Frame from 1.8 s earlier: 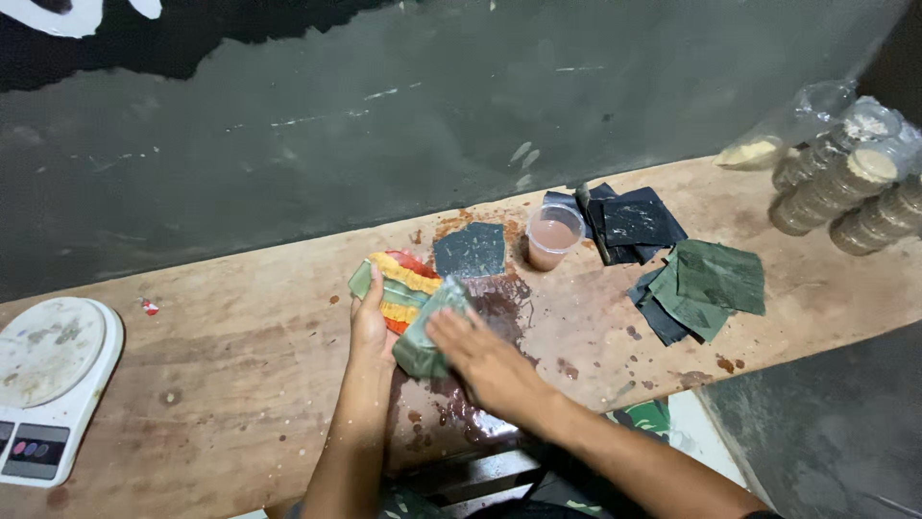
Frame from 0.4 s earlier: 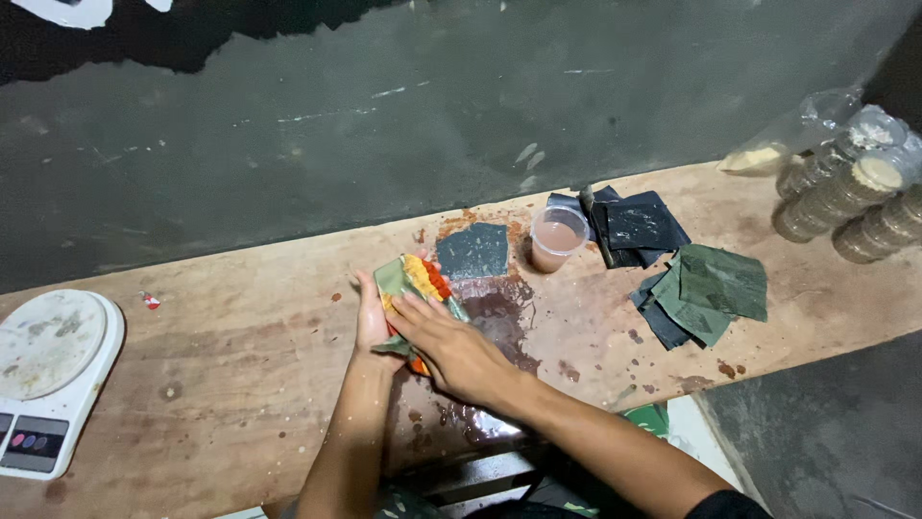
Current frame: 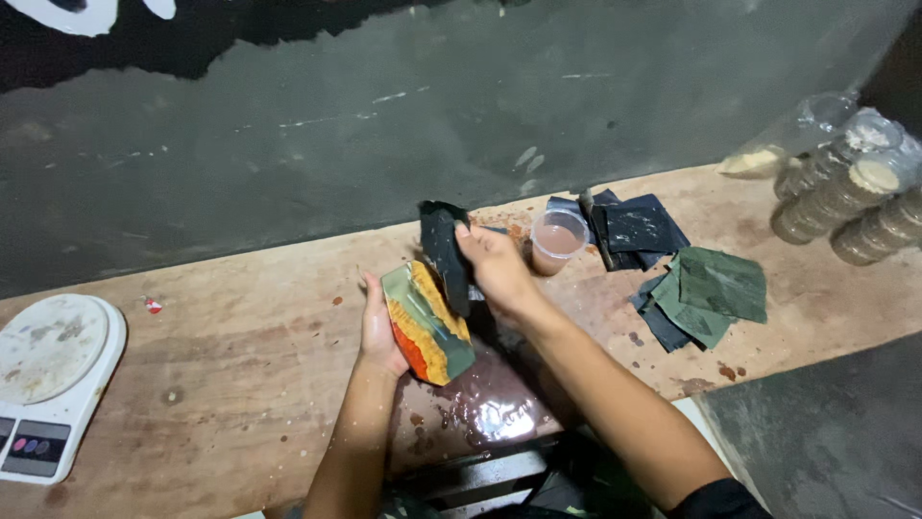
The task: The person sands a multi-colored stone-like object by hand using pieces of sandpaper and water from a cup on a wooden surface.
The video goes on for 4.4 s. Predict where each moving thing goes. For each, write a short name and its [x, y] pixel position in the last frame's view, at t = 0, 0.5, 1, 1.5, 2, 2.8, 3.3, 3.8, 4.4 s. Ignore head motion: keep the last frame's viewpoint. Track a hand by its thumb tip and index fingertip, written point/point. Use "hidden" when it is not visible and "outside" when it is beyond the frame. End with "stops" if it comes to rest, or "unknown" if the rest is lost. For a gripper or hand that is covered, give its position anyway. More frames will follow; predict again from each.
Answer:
green, yellow and red striped slab: [426, 321] [427, 329] [423, 309] [421, 314] [422, 336] [425, 338] [430, 341] [429, 317] [428, 318]
green sandpaper piece: [445, 252] [405, 271] [424, 345] [422, 346] [410, 282] [423, 312] [412, 287] [433, 359] [436, 368]
left hand: [365, 265]/[426, 260] [366, 261]/[430, 259] [364, 275]/[430, 262] [356, 275]/[427, 262] [361, 276]/[435, 264] [362, 274]/[436, 264] [374, 282]/[444, 276] [375, 276]/[446, 272] [370, 275]/[441, 270]
right hand: [465, 231]/[449, 245] [435, 280]/[405, 248] [458, 369]/[406, 348] [459, 360]/[406, 336] [436, 310]/[397, 278] [460, 343]/[413, 312] [456, 307]/[414, 280] [465, 372]/[420, 354] [466, 382]/[422, 371]

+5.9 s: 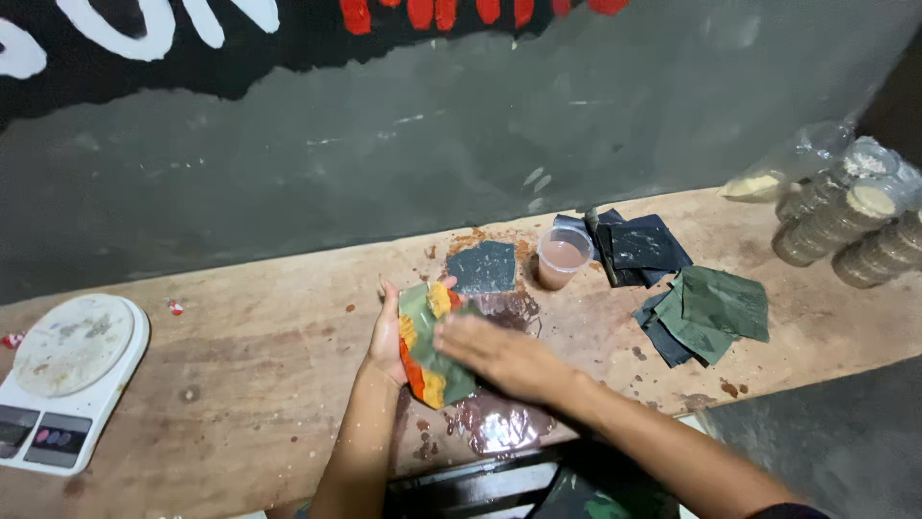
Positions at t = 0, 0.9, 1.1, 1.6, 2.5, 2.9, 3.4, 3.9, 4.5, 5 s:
green, yellow and red striped slab: [431, 343] [458, 342] [457, 346] [451, 324] [447, 334] [422, 354] [429, 341] [427, 320] [454, 332] [453, 334]
green sandpaper piece: [448, 350] [473, 344] [468, 316] [464, 259] [440, 291] [423, 313] [437, 277] [432, 332] [442, 265] [449, 276]
left hand: [388, 279]/[454, 278] [428, 288]/[450, 298] [431, 287]/[453, 286] [436, 261]/[455, 271] [414, 267]/[437, 288] [403, 270]/[436, 281] [366, 282]/[419, 276] [371, 285]/[442, 273] [436, 284]/[447, 284] [440, 293]/[447, 287]
right hand: [477, 364]/[434, 349] [479, 349]/[471, 313] [480, 326]/[470, 284] [470, 259]/[459, 221] [486, 340]/[433, 308] [457, 344]/[407, 317] [465, 303]/[439, 266] [454, 352]/[432, 311] [467, 272]/[443, 245] [481, 301]/[454, 270]

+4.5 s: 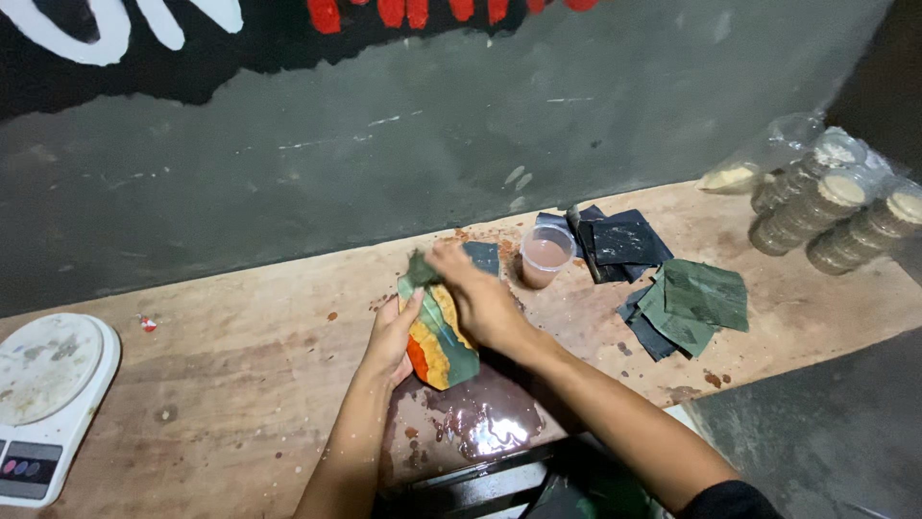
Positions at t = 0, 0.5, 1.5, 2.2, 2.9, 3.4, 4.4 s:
green sandpaper piece: [424, 268] [431, 279] [440, 292] [441, 287] [429, 276] [430, 275] [434, 281]
right hand: [450, 275]/[424, 248] [466, 303]/[437, 273] [479, 314]/[444, 287] [473, 326]/[444, 283] [463, 315]/[437, 272] [465, 311]/[439, 271] [470, 324]/[438, 283]

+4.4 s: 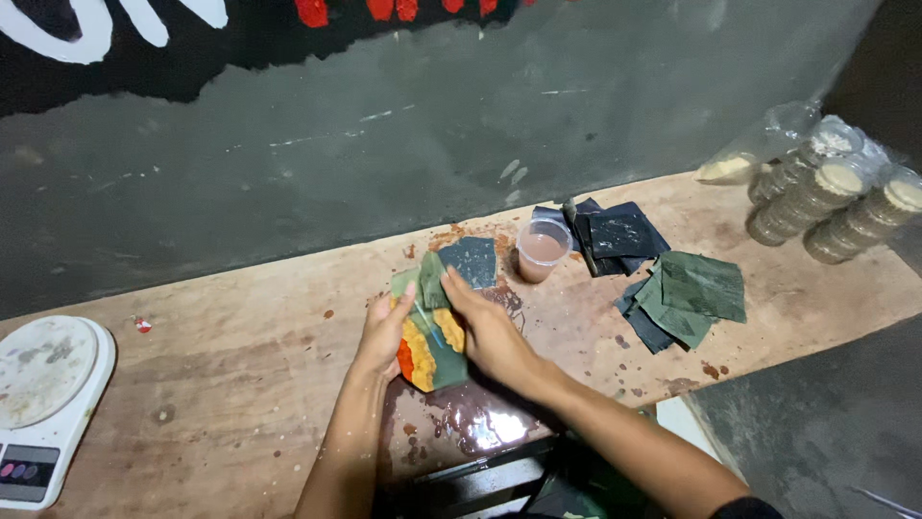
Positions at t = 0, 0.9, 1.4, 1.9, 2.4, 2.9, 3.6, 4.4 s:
green, yellow and red striped slab: [429, 332] [405, 308] [422, 320] [433, 327] [431, 329] [418, 313] [425, 323] [432, 330]
green sandpaper piece: [434, 281] [432, 311] [421, 272] [426, 270] [432, 286] [443, 320] [433, 303] [424, 279]
left hand: [418, 284]/[429, 283] [375, 283]/[386, 283] [402, 280]/[409, 278] [418, 279]/[427, 277] [414, 280]/[422, 276] [398, 278]/[412, 276] [411, 281]/[421, 278] [425, 282]/[434, 279]
right hand: [469, 324]/[438, 283] [469, 349]/[440, 308] [451, 307]/[429, 266] [459, 305]/[434, 266] [463, 321]/[439, 280] [477, 359]/[449, 308] [467, 339]/[445, 296] [455, 297]/[429, 266]

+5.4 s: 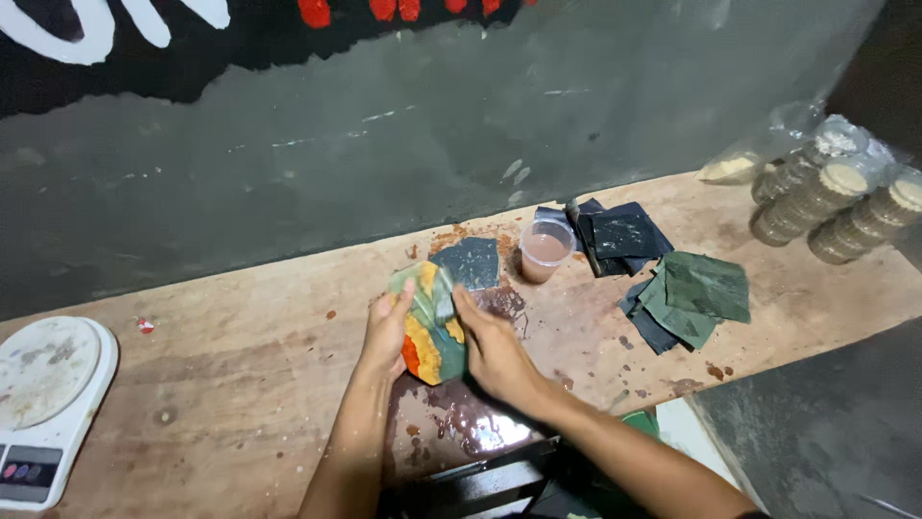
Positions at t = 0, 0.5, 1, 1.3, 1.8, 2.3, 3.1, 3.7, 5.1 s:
green, yellow and red striped slab: [429, 326] [422, 317] [393, 302] [408, 305] [380, 295] [400, 299] [411, 300] [413, 304] [403, 302]
green sandpaper piece: [442, 296] [449, 321] [431, 314] [426, 281] [428, 299] [452, 258] [444, 270] [431, 278] [418, 287]
left hand: [412, 282]/[424, 282] [395, 276]/[411, 274] [362, 286]/[372, 280] [383, 276]/[392, 270] [344, 285]/[353, 279] [361, 279]/[366, 268] [375, 272]/[386, 263] [382, 271]/[387, 260] [376, 275]/[384, 268]
right hand: [467, 330]/[450, 293] [485, 367]/[459, 310] [471, 353]/[439, 315] [465, 323]/[435, 281] [465, 337]/[438, 296] [473, 254]/[459, 240] [448, 284]/[440, 277] [447, 299]/[434, 257] [433, 304]/[421, 268]

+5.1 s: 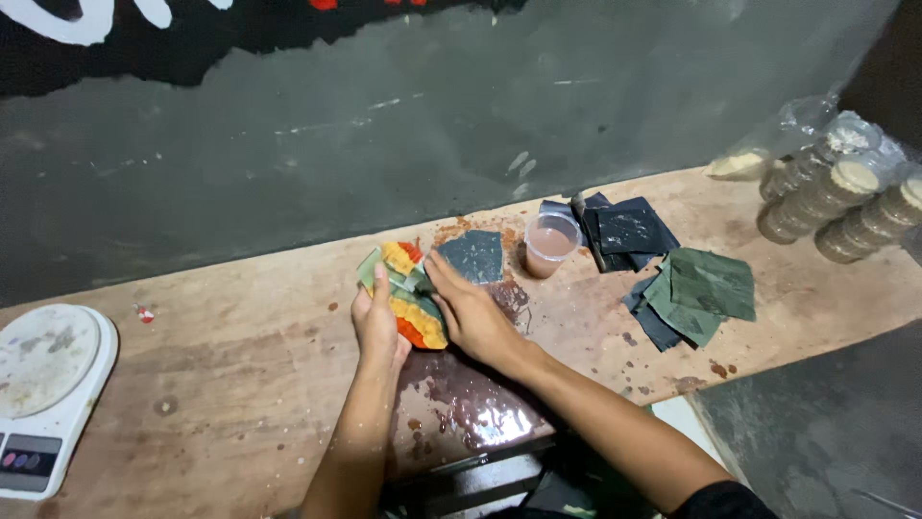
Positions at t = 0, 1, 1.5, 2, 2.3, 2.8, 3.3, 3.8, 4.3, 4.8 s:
green, yellow and red striped slab: [405, 296] [419, 307] [399, 291] [447, 319] [422, 292] [424, 281] [401, 273] [393, 275] [403, 274] [409, 275]
green sandpaper piece: [421, 281] [434, 297] [427, 304] [459, 243] [471, 290] [463, 242] [457, 258] [449, 261] [461, 262] [464, 246]
left hand: [378, 269]/[386, 261] [388, 275]/[395, 273] [372, 270]/[382, 265] [436, 278]/[437, 266] [382, 265]/[406, 257] [430, 280]/[437, 267] [419, 277]/[414, 261] [412, 274]/[407, 260] [418, 274]/[412, 258] [424, 276]/[418, 259]
right hand: [435, 299]/[424, 262] [447, 315]/[437, 278] [448, 331]/[436, 294] [472, 246]/[464, 219] [477, 289]/[465, 271] [478, 253]/[466, 225] [466, 291]/[458, 251] [460, 300]/[455, 258] [466, 294]/[461, 253] [466, 284]/[464, 241]

